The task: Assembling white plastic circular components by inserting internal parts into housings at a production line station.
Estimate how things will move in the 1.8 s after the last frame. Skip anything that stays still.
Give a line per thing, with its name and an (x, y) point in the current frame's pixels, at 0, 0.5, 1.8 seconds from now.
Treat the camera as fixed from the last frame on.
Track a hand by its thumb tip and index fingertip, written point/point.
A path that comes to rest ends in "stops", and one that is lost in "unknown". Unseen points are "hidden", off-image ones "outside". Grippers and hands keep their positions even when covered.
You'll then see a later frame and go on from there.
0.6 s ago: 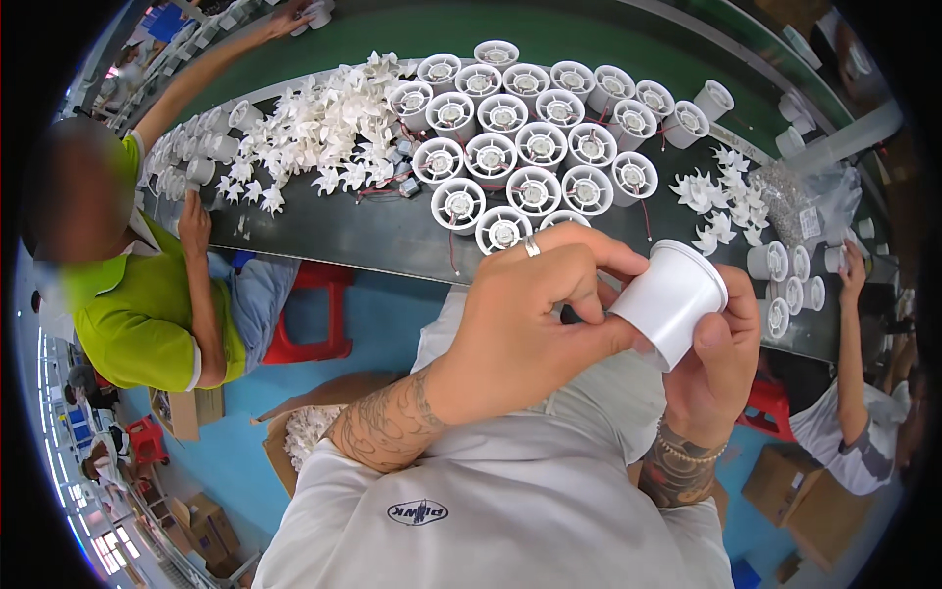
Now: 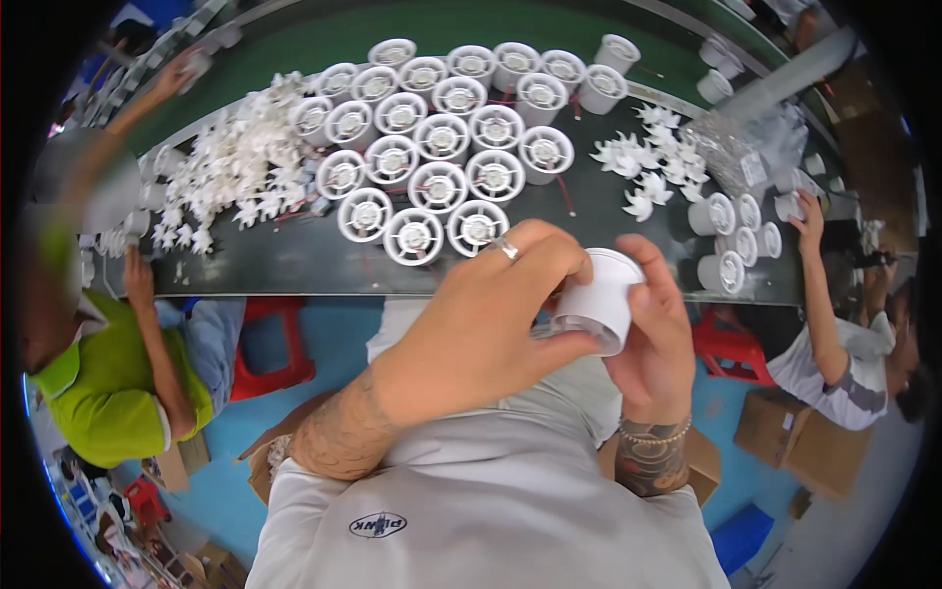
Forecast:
white plastic cylindrical housing: (599, 300) (796, 297) (572, 42)
left hand: (577, 332)/(574, 278) (561, 366)/(584, 320) (163, 256)/(156, 239)
right hand: (646, 284)/(621, 237) (800, 309)/(816, 307) (582, 53)/(567, 27)

